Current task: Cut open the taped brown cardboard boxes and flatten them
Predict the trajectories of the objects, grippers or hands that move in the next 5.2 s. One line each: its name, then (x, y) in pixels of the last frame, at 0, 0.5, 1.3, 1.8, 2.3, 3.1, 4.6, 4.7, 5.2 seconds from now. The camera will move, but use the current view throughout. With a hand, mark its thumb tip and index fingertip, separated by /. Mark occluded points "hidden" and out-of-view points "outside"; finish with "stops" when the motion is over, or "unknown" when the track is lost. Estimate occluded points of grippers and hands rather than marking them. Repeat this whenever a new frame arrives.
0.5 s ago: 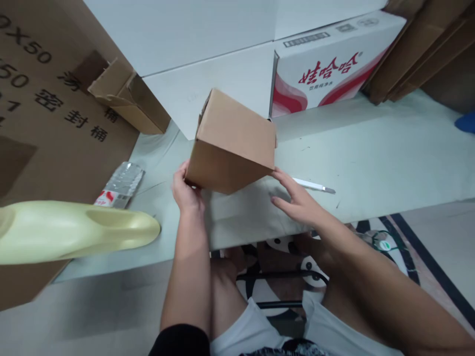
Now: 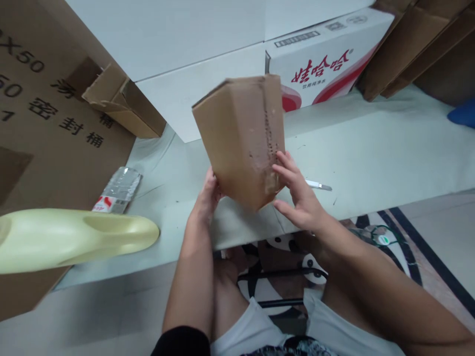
small taped brown cardboard box: (243, 140) (256, 156) (248, 161) (247, 161) (246, 161) (245, 160) (248, 163) (249, 162) (242, 159)
white utility knife: (315, 185) (315, 185) (310, 147) (294, 193) (286, 200) (283, 207) (312, 212) (358, 204) (299, 182)
left hand: (213, 175)/(226, 165) (221, 173)/(225, 161) (232, 181)/(234, 166) (232, 181)/(235, 167) (231, 180)/(235, 167) (231, 179)/(236, 167) (232, 180)/(236, 167) (228, 181)/(234, 166) (211, 178)/(210, 158)
right hand: (271, 203)/(266, 166) (280, 185)/(268, 175) (306, 158)/(304, 153) (281, 192)/(278, 193) (276, 199)/(272, 200) (269, 206)/(263, 200) (285, 204)/(275, 212) (330, 187)/(317, 194) (283, 183)/(280, 171)

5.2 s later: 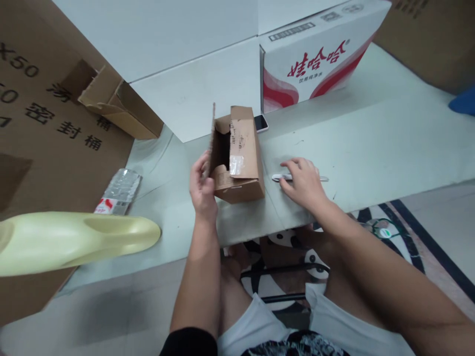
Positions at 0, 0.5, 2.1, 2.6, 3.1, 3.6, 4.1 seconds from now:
small taped brown cardboard box: (237, 156) (233, 152) (244, 179) (224, 167) (236, 152) (471, 71) (409, 9)
white utility knife: (297, 178) (287, 185) stops
left hand: (207, 177)/(206, 157) (201, 172)/(205, 182) unknown
right hand: (281, 179)/(278, 168) (266, 192)/(262, 169) (297, 173)/(289, 160) (314, 145)/(310, 146) (291, 180)/(297, 184) (446, 143)/(437, 173) (406, 73)/(404, 76)

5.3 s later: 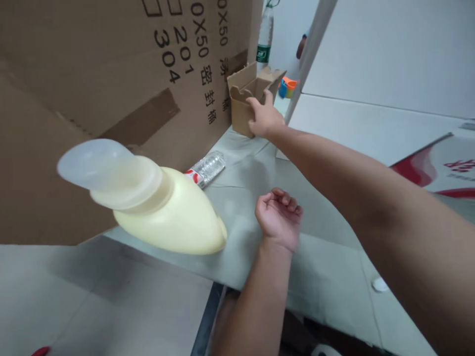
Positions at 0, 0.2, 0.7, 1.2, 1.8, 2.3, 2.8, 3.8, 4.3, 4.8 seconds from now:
white utility knife: (380, 285) (380, 285) (380, 285) (380, 285) (380, 285) (380, 285) (380, 285) outside outside outside
small taped brown cardboard box: (252, 101) (252, 100) (274, 154) (401, 250) (418, 276) (456, 241) (411, 249) (421, 253) (425, 253) (437, 260)
left hand: (272, 194)/(279, 197) (268, 192)/(273, 195) (305, 222)/(298, 219) (334, 204)/(336, 196) (335, 196)/(354, 198) unknown
right hand: (248, 123)/(245, 105) (247, 120)/(246, 114) (316, 189)/(311, 187) (431, 289)/outside outside/(461, 288) outside outside/(464, 298) outside outside unknown

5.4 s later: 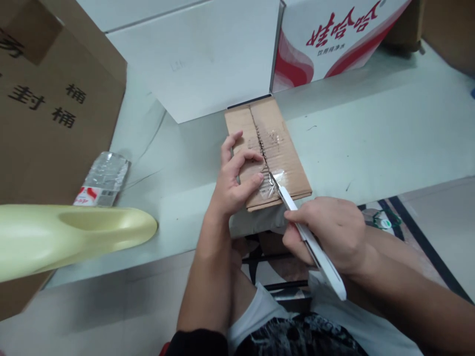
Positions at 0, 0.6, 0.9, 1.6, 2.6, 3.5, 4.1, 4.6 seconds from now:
white utility knife: (308, 237) (298, 242) (305, 248) (317, 265) (315, 270) (331, 279) (315, 268) (299, 263)
right hand: (294, 216)/(289, 231) (285, 218)/(282, 231) (292, 220)/(289, 236) (299, 227)/(298, 247) (303, 237)/(304, 264) (306, 242)/(315, 269) (295, 235)/(310, 265) (290, 234)/(297, 258)

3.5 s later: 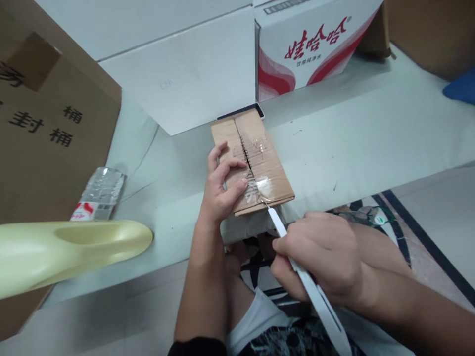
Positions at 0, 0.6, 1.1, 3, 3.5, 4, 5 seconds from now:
white utility knife: (304, 277) (291, 268) (277, 264) (343, 228) (320, 224) (315, 236) (303, 255)
left hand: (249, 183)/(244, 169) (250, 182)/(245, 169) (249, 182)/(245, 170) (248, 183)/(245, 168) (248, 183)/(245, 169) (248, 182)/(246, 166) (246, 180)/(258, 174)
right hand: (284, 244)/(293, 269) (274, 237)/(289, 266) (269, 237)/(278, 260) (321, 217)/(318, 214) (296, 212)/(281, 206) (289, 212)/(275, 208) (286, 219)/(267, 206)

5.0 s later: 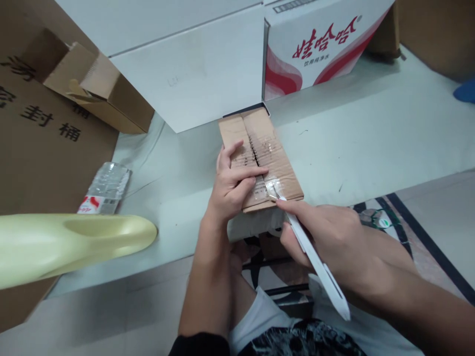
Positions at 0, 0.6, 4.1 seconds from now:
white utility knife: (310, 252) (330, 218) (353, 150)
left hand: (252, 177)/(264, 171) (243, 170)/(248, 146) unknown
right hand: (293, 216)/(274, 203) (303, 197)/(299, 190) (326, 148)/(338, 141)

